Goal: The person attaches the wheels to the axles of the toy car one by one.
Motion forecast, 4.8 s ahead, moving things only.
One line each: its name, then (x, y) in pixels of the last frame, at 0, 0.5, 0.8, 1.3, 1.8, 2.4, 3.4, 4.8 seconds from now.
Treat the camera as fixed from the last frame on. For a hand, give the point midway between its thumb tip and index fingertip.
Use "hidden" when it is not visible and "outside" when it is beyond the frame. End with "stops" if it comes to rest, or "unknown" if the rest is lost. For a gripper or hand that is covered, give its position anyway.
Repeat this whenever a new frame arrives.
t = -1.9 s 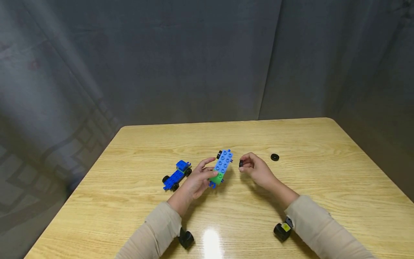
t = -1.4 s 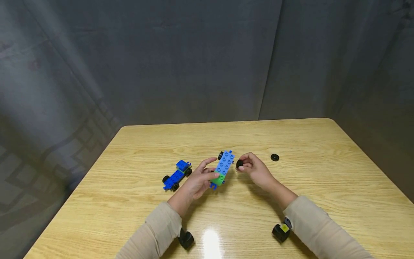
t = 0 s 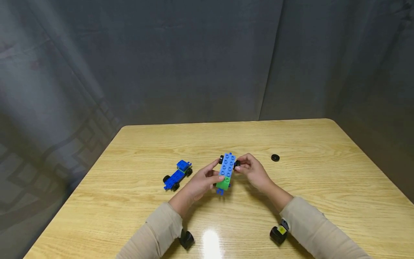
right hand: (240, 166) (238, 166) (239, 164) (241, 163) (239, 161) (240, 161) (244, 161) (278, 155)

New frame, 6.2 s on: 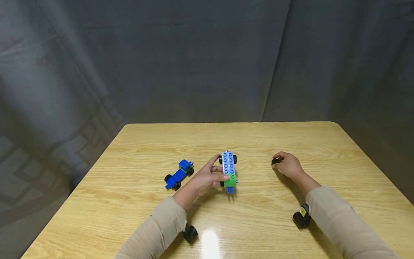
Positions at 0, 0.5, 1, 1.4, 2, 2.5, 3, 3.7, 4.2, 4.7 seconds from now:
small black toy wheel: (275, 161) (265, 163) (258, 167) (252, 171) (245, 176) (242, 178) (240, 179) (240, 177) (241, 179) (238, 181)
right hand: (277, 163) (268, 164) (261, 168) (255, 172) (248, 177) (244, 180) (243, 180) (242, 180) (242, 182) (240, 184)

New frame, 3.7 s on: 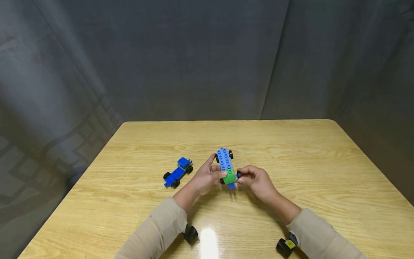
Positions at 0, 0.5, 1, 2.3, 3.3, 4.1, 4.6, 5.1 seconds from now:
light blue and green toy car: (226, 167) (227, 169) (228, 170) (230, 179) (236, 179) (234, 174) (232, 174) (233, 179)
small black toy wheel: (231, 155) (232, 157) (234, 157) (243, 177) (249, 185) hidden hidden hidden
small black toy wheel: (239, 175) (240, 177) (237, 179) (229, 194) (227, 191) (230, 167) (232, 168) (235, 168)
left hand: (222, 164) (224, 166) (224, 166) (230, 173) (228, 172) (226, 165) (226, 162) (233, 164)
right hand: (241, 178) (241, 180) (239, 182) (245, 168) (250, 174) (248, 176) (244, 179) (241, 186)

